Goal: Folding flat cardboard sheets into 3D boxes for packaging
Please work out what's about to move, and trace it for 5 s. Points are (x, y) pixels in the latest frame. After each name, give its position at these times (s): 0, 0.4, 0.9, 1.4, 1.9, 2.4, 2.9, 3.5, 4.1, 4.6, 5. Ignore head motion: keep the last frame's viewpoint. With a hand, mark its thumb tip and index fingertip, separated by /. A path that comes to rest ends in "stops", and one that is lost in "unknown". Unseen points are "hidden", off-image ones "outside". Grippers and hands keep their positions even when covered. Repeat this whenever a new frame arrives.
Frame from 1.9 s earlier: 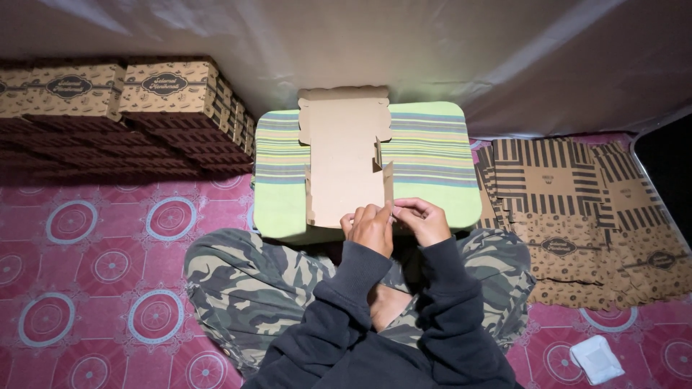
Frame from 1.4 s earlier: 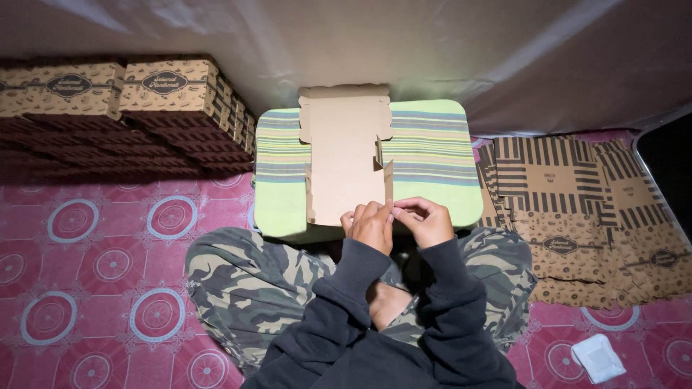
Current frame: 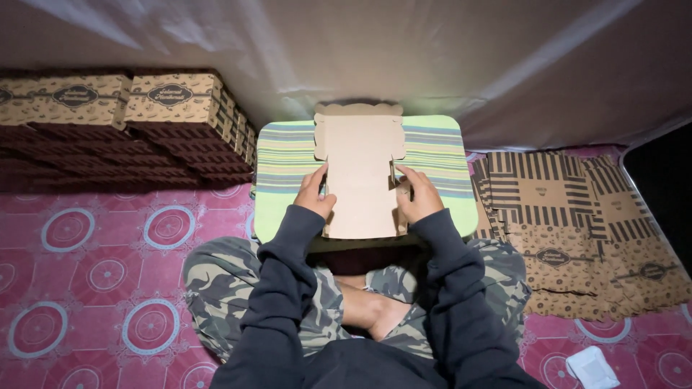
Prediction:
left hand: (332, 202)/(327, 166) (331, 201)/(337, 167) (341, 194)/(330, 186) (343, 194)/(329, 156) (340, 192)/(332, 171) (342, 187)/(344, 174) (329, 194)/(337, 175) (328, 202)/(329, 170) (313, 196)/(308, 185) (320, 194)/(310, 184) (320, 195)/(310, 182)
right hand: (400, 195)/(396, 165) (392, 199)/(384, 168) (384, 189)/(390, 181) (380, 187)/(394, 152) (380, 190)/(389, 157) (378, 184)/(382, 175) (384, 184)/(383, 172) (322, 190)/(324, 189) stops

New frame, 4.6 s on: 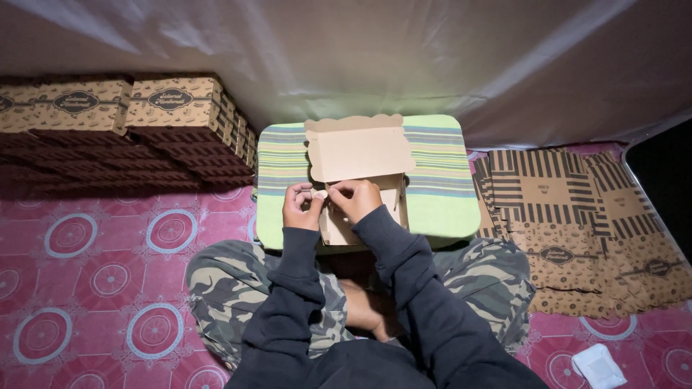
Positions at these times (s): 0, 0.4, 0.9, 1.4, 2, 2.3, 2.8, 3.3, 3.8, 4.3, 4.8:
left hand: (322, 197)/(311, 187) (321, 198)/(311, 186) (321, 196)/(310, 187) (323, 197)/(315, 184) (325, 196)/(314, 182) (334, 192)/(318, 181) (329, 193)/(327, 193) (322, 194)/(323, 196) (356, 192)/(336, 175) (395, 188)/(395, 184) (397, 194)/(398, 189)
right hand: (330, 190)/(329, 189) (328, 194)/(327, 190) (324, 197)/(324, 188) (323, 198)/(324, 187) (326, 195)/(325, 191) (328, 193)/(328, 191) (341, 195)/(342, 198) (340, 201)/(341, 204) (413, 194)/(423, 187) (412, 198)/(418, 184) (408, 195)/(416, 182)

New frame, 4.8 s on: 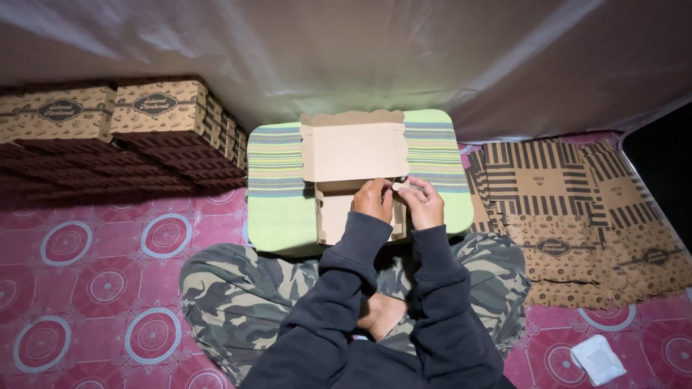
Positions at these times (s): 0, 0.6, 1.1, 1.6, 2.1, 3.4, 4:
left hand: (388, 191)/(389, 186) (391, 194)/(393, 189) (389, 195)/(392, 189) (389, 197)/(392, 190) (388, 197)/(392, 190) (281, 160)/(281, 154) (318, 144)/(312, 121)
right hand: (399, 192)/(407, 179) (397, 192)/(405, 181) (395, 188)/(402, 178) (393, 190)/(401, 181) (393, 188)/(397, 180) (413, 172)/(411, 172) (409, 136)/(402, 121)

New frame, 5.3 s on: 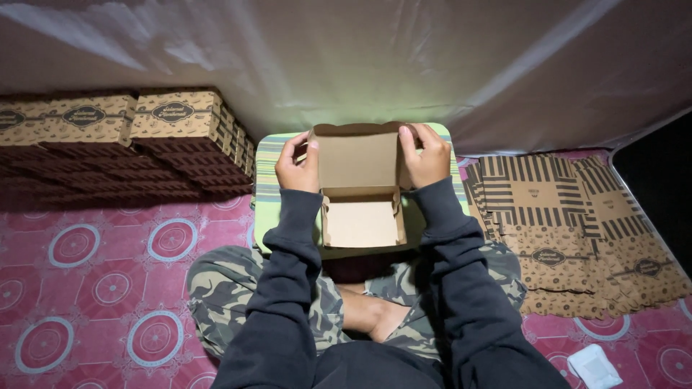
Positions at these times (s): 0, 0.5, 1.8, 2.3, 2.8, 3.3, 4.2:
left hand: (314, 144)/(307, 134) (308, 135)/(306, 134) (306, 140)/(300, 122) (315, 133)/(315, 126) (308, 138)/(309, 118) (302, 133)/(304, 115) (309, 143)/(310, 128)
right hand: (403, 129)/(403, 131) (392, 136)/(394, 133) (395, 125)/(403, 127) (389, 127)/(395, 120) (392, 132)/(397, 121) (390, 134)/(396, 123) (386, 139)/(391, 128)

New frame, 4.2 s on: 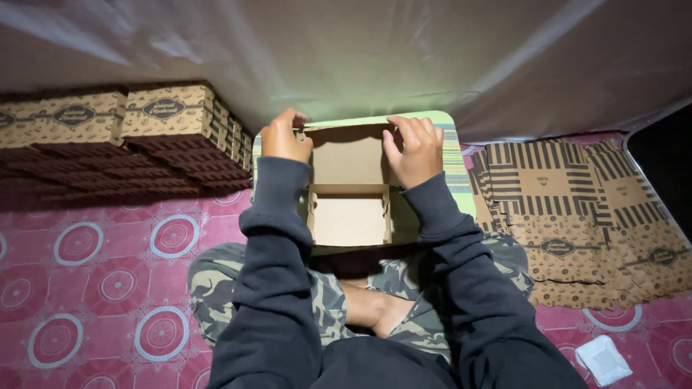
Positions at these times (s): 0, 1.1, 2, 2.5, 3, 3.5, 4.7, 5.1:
brown cardboard box with scalloped lid: (349, 185) (360, 190) (358, 194) (356, 194) (354, 194) (358, 192) (354, 200) (345, 201)
left hand: (305, 139)/(306, 123) (302, 169)/(301, 143) (317, 167)/(309, 147) (318, 167)/(308, 153) (315, 169)/(312, 159) (316, 167)/(315, 154) (300, 172)/(300, 167) (382, 204)/(368, 196)
right hand: (385, 133)/(389, 121) (320, 170)/(327, 171) (328, 169)/(329, 167) (326, 172)/(320, 169) (320, 174)/(325, 168) (329, 168)/(328, 169) (410, 178)/(420, 163) (401, 185)/(401, 180)

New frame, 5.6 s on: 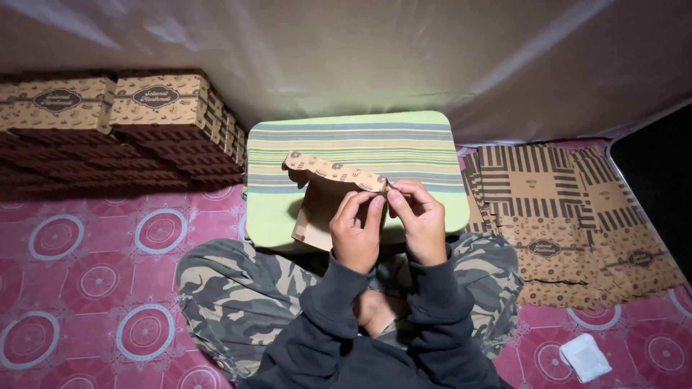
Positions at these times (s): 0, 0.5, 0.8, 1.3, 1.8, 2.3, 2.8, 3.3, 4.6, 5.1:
brown cardboard box with scalloped lid: (334, 198) (333, 199) (333, 201) (333, 200) (334, 197) (333, 197) (337, 198) (355, 197) stops
left hand: (381, 197)/(378, 196) (380, 196)/(379, 194) (382, 197)/(382, 193) (381, 197)/(376, 192) (376, 193)/(372, 190) (373, 197)/(359, 187) (385, 201)/(389, 183) (308, 178)/(284, 155) (326, 234)/(330, 210) (325, 233)/(329, 212)
right hand: (393, 192)/(389, 188) (394, 189)/(391, 186) (393, 189)/(392, 187) (391, 191)/(388, 188) (389, 193)/(384, 186) (385, 197)/(384, 190) (385, 188)/(394, 175) (411, 163)/(414, 147) (405, 226)/(392, 205) (403, 229)/(393, 209)

